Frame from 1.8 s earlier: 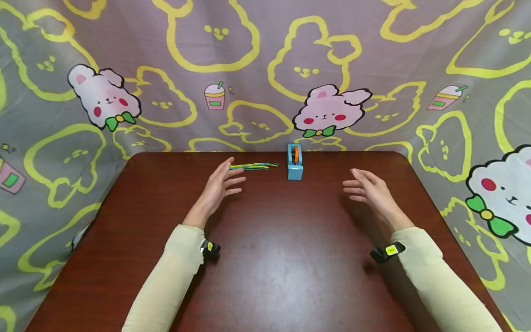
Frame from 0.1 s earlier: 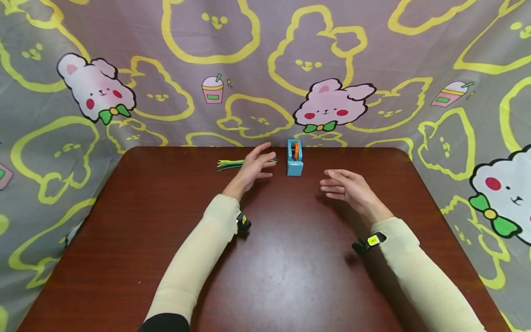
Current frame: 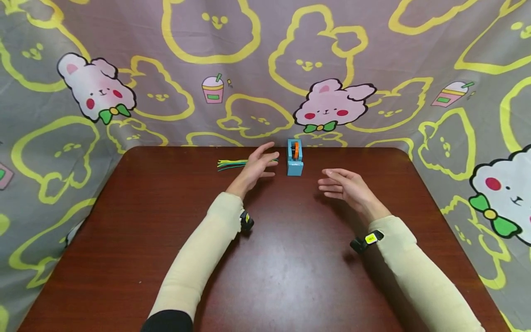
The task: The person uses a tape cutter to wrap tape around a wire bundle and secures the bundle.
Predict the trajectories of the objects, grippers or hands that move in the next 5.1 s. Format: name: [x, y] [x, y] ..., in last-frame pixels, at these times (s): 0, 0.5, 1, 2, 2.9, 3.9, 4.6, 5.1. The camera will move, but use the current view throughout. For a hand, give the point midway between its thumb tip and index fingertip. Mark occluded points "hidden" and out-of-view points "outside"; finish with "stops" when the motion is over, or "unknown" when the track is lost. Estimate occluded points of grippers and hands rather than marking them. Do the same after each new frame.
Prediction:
left hand: [276, 148] [288, 150] [291, 152] stops
right hand: [324, 172] [319, 166] [309, 163] [299, 160] stops

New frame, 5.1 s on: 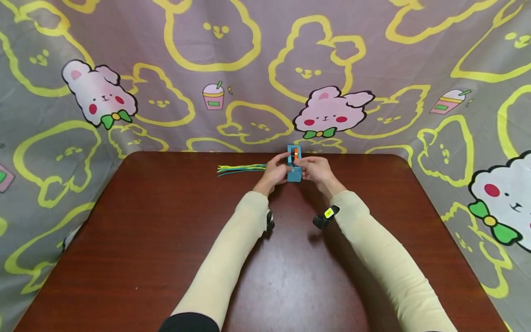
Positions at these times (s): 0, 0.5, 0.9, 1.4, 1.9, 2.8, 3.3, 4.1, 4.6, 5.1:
right hand: [295, 163] [295, 167] [296, 169] [297, 171] [297, 172] [296, 175] [297, 178] [297, 182] [297, 185] [297, 187]

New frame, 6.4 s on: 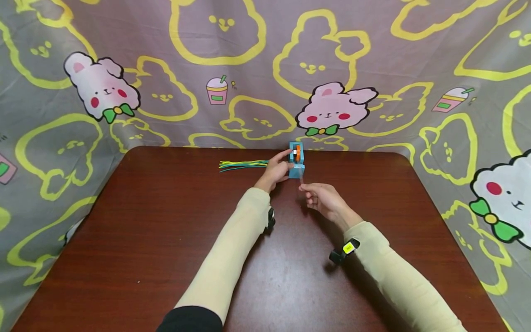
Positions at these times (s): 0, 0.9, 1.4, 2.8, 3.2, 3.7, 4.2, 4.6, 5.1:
strip of clear adhesive tape: [300, 176] [300, 178] [301, 179] [301, 182] [301, 183] [302, 184] [302, 186] stops
right hand: [300, 187] [300, 192] [301, 194] [302, 201] [302, 203] [302, 206] [304, 208] [303, 211] [303, 215]

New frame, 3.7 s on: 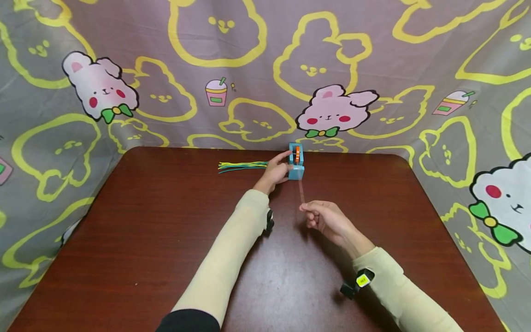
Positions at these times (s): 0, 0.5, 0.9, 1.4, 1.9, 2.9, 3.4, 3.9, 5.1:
left hand: [292, 158] [292, 158] [291, 158] [291, 158] [291, 158] [291, 158] [262, 155] [238, 159] [240, 162]
right hand: [302, 209] [303, 211] [302, 215] [302, 218] [302, 222] [307, 224] stops

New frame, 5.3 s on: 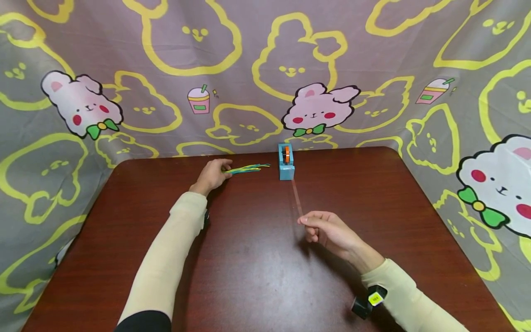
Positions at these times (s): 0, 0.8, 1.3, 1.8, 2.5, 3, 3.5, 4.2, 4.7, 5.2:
bundle of yellow, green and blue wires: [239, 170] [240, 170] [241, 170] [240, 171] [235, 169] [235, 170] [237, 174] [244, 185] [260, 194] [276, 200]
left hand: [232, 168] [233, 174] [234, 175] [234, 176] [231, 174] [228, 173] [229, 177] [236, 187] [252, 196] [267, 203]

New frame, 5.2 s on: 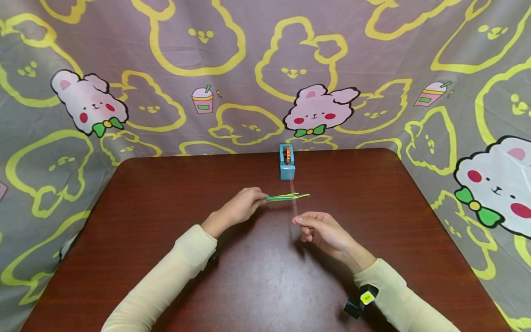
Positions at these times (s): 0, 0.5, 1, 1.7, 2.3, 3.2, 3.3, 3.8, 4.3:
bundle of yellow, green and blue wires: [276, 197] [293, 206] [301, 212] [303, 213] stops
left hand: [267, 201] [282, 208] [290, 215] [294, 217] stops

